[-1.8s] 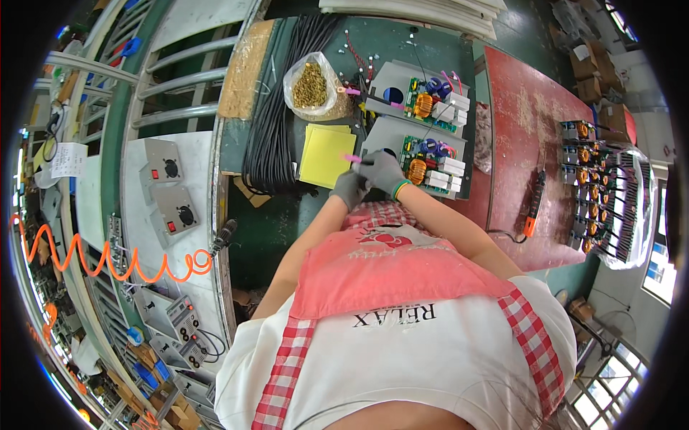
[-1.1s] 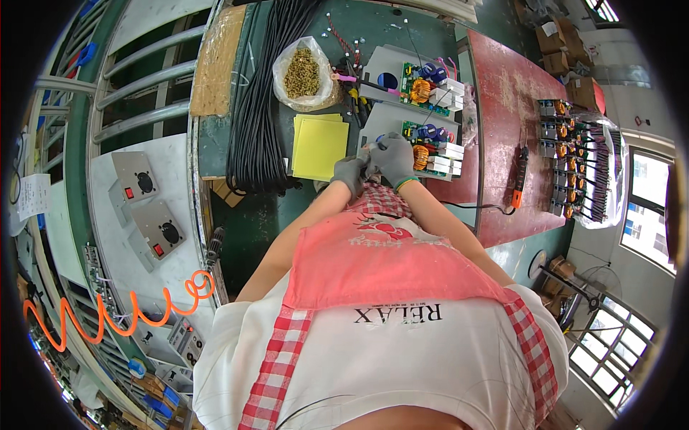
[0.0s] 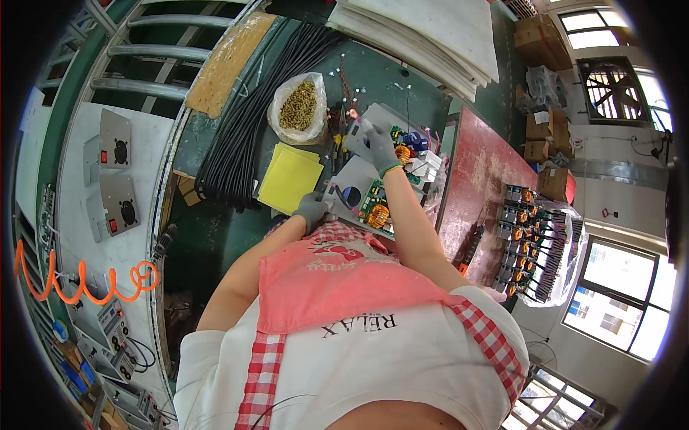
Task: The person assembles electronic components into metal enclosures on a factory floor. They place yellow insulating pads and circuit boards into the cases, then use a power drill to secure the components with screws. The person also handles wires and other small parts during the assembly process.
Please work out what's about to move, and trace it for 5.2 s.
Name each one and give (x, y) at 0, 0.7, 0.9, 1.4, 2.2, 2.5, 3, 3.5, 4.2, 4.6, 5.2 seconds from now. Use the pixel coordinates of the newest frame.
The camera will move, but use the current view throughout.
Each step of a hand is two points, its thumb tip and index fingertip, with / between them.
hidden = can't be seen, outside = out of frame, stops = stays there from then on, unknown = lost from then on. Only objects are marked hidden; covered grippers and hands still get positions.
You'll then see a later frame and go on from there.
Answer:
red-black twisted wire with white plugs: hidden hidden hidden hidden hidden (438, 97) (425, 149) (404, 200) (418, 134) (392, 138) (389, 138)
red-black twisted wire with white plugs: hidden hidden hidden hidden hidden (435, 108) (412, 140) (374, 177) (348, 199) (339, 207) (333, 210)
short thin wire with white plug: hidden hidden hidden hidden hidden (331, 68) (399, 126) (347, 151) (330, 167) (303, 180) (295, 183)
left hand: (332, 203)/(331, 200) (347, 148)/(338, 135) (351, 105)/(347, 102) (336, 106)/(331, 105) (339, 100)/(330, 101) (341, 74)/(336, 72) (423, 148)/(423, 149) (361, 153)/(371, 163) (339, 176)/(347, 187) (315, 185)/(324, 195) (306, 189)/(317, 199)
right hand: (361, 124)/(359, 129) (354, 131)/(363, 131) (396, 126)/(397, 125) (404, 126)/(405, 120) (410, 127)/(408, 122) (436, 107)/(434, 106) (421, 166)/(422, 151) (412, 208)/(395, 194) (428, 126)/(421, 117) (402, 135)/(393, 131) (400, 145)/(397, 140)

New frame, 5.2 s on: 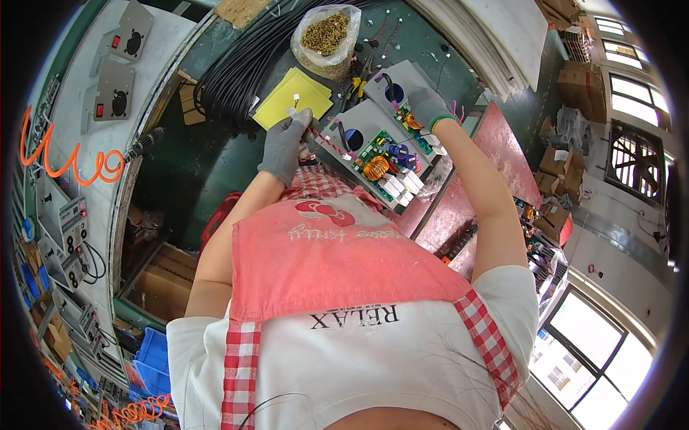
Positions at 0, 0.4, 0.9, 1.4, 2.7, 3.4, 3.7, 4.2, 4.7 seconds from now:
red-black twisted wire with white plugs: (409, 99) (406, 96) (410, 89) (416, 81) stops
red-black twisted wire with white plugs: (328, 143) (326, 147) (325, 139) (398, 128) (369, 148) hidden hidden hidden hidden
short thin wire with white plug: (296, 102) (296, 109) (281, 110) (310, 129) (268, 150) (293, 153) (360, 158) stops
short thin wire with white plug: hidden hidden hidden hidden hidden (288, 161) (272, 145) (266, 150) (268, 152)
left hand: (306, 112)/(314, 126) (306, 119)/(313, 132) (287, 114)/(299, 124) (318, 147)/(323, 146) (274, 160)/(285, 160) (288, 164)/(299, 162) (277, 160)/(287, 159) (270, 163)/(281, 167) (273, 164)/(284, 169)
right hand: (419, 110)/(417, 105) (411, 104)/(408, 99) (401, 101)/(402, 88) (408, 134)/(411, 114) (377, 148)/(379, 144) (301, 164)/(294, 160) (369, 164)/(362, 151) (374, 159)/(376, 159) (367, 158)/(369, 155)

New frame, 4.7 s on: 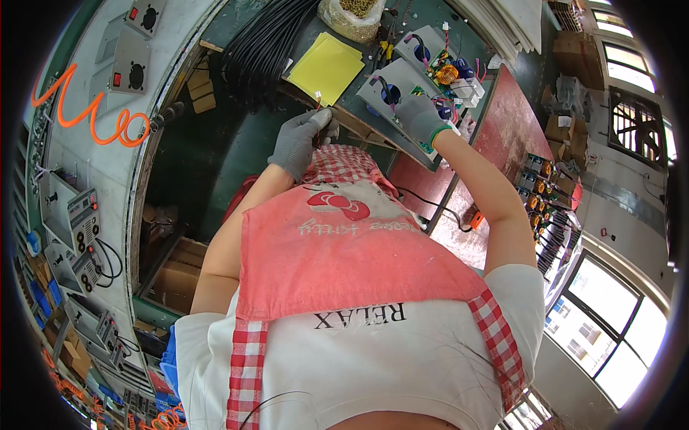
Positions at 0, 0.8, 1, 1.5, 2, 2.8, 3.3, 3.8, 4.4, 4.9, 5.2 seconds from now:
grey metal plate with circuit board: (409, 112) (409, 112) (409, 112) (409, 112) (409, 112) (409, 112) (409, 112) (412, 106) (258, 163) (212, 288) (223, 280)
grey metal plate with circuit board: (439, 67) (439, 67) (439, 67) (439, 67) (439, 67) (439, 67) (439, 67) (418, 65) (456, 63) (134, 254) (27, 267)
short thin wire with white plug: (319, 100) (355, 97) (418, 63) (432, 68) (427, 64) (415, 51) hidden hidden hidden hidden hidden
left hand: (325, 111)/(335, 117) (357, 117)/(359, 112) (355, 113)/(355, 103) (346, 115)/(352, 111) (346, 113)/(352, 111) (336, 129)/(342, 127) (353, 132)/(358, 132) (399, 130)/(403, 126) (266, 175)/(270, 169) (218, 283)/(215, 276) (231, 285)/(227, 280)
right hand: (403, 114)/(404, 111) (357, 98)/(355, 92) (416, 66)/(415, 63) (436, 70)/(440, 70) (436, 71)/(434, 68) (423, 61)/(421, 59) (415, 68)/(413, 60) (467, 81)/(461, 80) (499, 66)/(505, 59) (161, 94)/(88, 147) unknown

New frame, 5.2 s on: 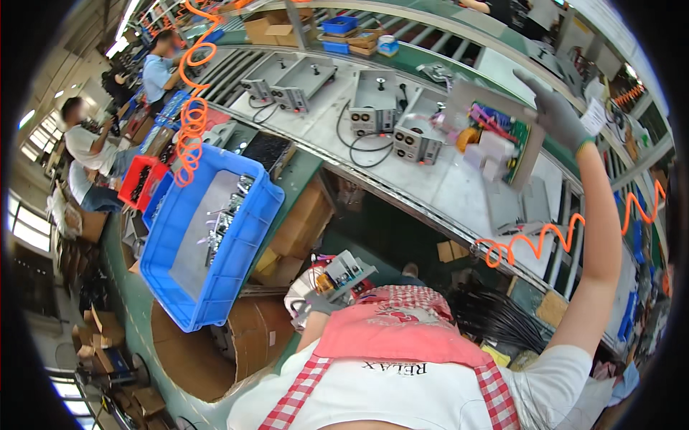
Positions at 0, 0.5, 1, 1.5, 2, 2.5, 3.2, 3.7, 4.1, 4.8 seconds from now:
grey metal plate with circuit board: (336, 282) (328, 263) (431, 137) (525, 173) (514, 172) (461, 135) stops
grey metal plate with circuit board: (491, 135) (541, 170) (547, 198) (464, 157) stops
grey panel with fan and red switch: (535, 204) (535, 204) (535, 204) (535, 204) (537, 219) (523, 221) (507, 209) (465, 184) (448, 183) (448, 185)
grey panel with fan and red switch: (503, 206) (503, 206) (503, 206) (503, 206) hidden hidden (467, 206) (410, 167) (391, 152) (408, 153)
left hand: (324, 284)/(329, 281) (330, 277)/(334, 272) (427, 155)/(428, 149) (507, 215)/(500, 217) (494, 240)/(489, 239) (485, 237)/(480, 237) (455, 219)/(452, 218) (411, 176)/(421, 176) (381, 158)/(384, 157) (407, 154)/(411, 151)
right hand: (534, 117)/(521, 76) (549, 164)/(546, 160) (555, 221)/(557, 210) (549, 183)/(545, 178) (534, 201)/(534, 191) (547, 244)/(546, 230) (508, 222)/(511, 211) (462, 182)/(465, 176) (443, 172)/(445, 171) (504, 268)/(506, 270)

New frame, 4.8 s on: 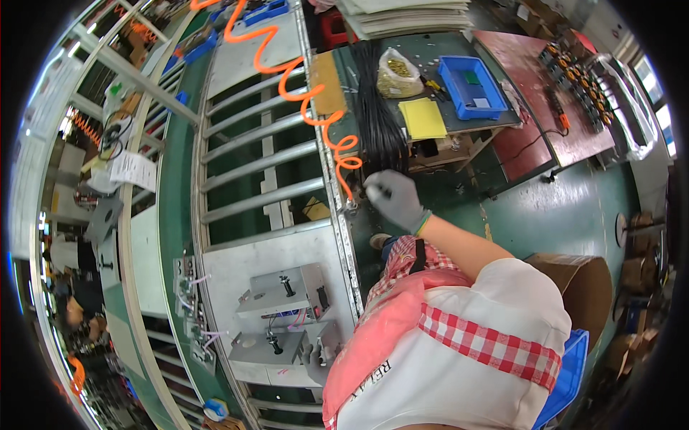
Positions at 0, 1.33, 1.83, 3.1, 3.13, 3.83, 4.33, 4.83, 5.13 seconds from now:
grey panel with fan and red switch: (321, 348) (319, 311) (319, 311) (319, 311) (319, 311) (319, 311) (316, 312) (321, 324) (321, 321)
black power cable with blue and brown leads: hidden hidden hidden hidden hidden (390, 73) (317, 297) (316, 318) (315, 317)
black power cable with blue and brown leads: hidden hidden hidden hidden hidden (395, 64) (326, 266) (318, 301) (321, 301)
left hand: (325, 350)/(317, 349) (386, 131)/(371, 127) (361, 133)/(359, 137) (373, 130)/(367, 126) (373, 128)/(367, 124) (381, 248)/(374, 243) (307, 312)/(302, 310) (315, 323)/(324, 319) (325, 317)/(321, 313)
right hand: (369, 192)/(368, 187) (370, 98)/(368, 106) (356, 122)/(365, 134) (349, 98)/(338, 94) (348, 100)/(338, 96) outside (337, 241)/(318, 251) (326, 307)/(332, 304) (326, 306)/(338, 306)

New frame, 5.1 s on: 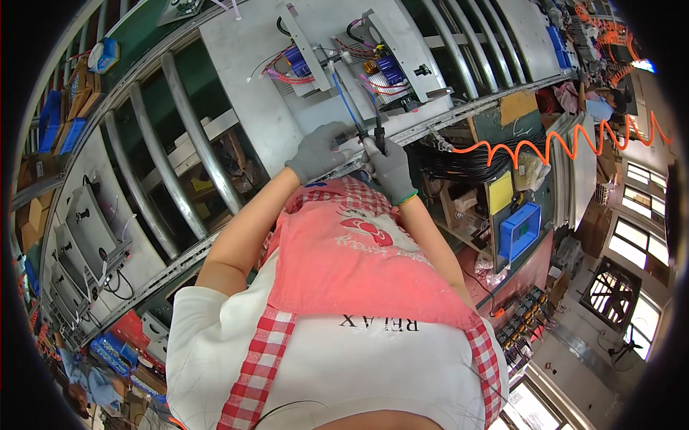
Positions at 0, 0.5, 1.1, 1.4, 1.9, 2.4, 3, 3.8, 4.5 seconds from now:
grey metal plate with circuit board: (393, 60) (393, 60) (393, 60) (393, 60) (393, 60) (393, 60) (393, 60) (393, 60) (377, 56)
grey panel with fan and red switch: (342, 138) (334, 137) (324, 137) stops
black power cable with blue and brown leads: (362, 133) (360, 143) (356, 138) (341, 152) stops
black power cable with blue and brown leads: (379, 135) (364, 152) (355, 151) (435, 132) (465, 122) (427, 109) (411, 112) stops
left hand: (351, 142)/(349, 135) (342, 134)/(333, 140) (330, 133)/(318, 127) (383, 92)/(369, 90) (411, 87)/(400, 86) (410, 99)/(402, 103) (414, 106)/(403, 103) (405, 115)/(403, 109) (378, 124)/(370, 100)
right hand: (366, 140)/(365, 152) (352, 150)/(354, 150) (349, 146)/(356, 148) (433, 130)/(429, 136) (472, 127)/(456, 122) (427, 111)/(426, 107) (415, 114)/(422, 118) (415, 58)/(420, 53) (393, 70)/(400, 61)

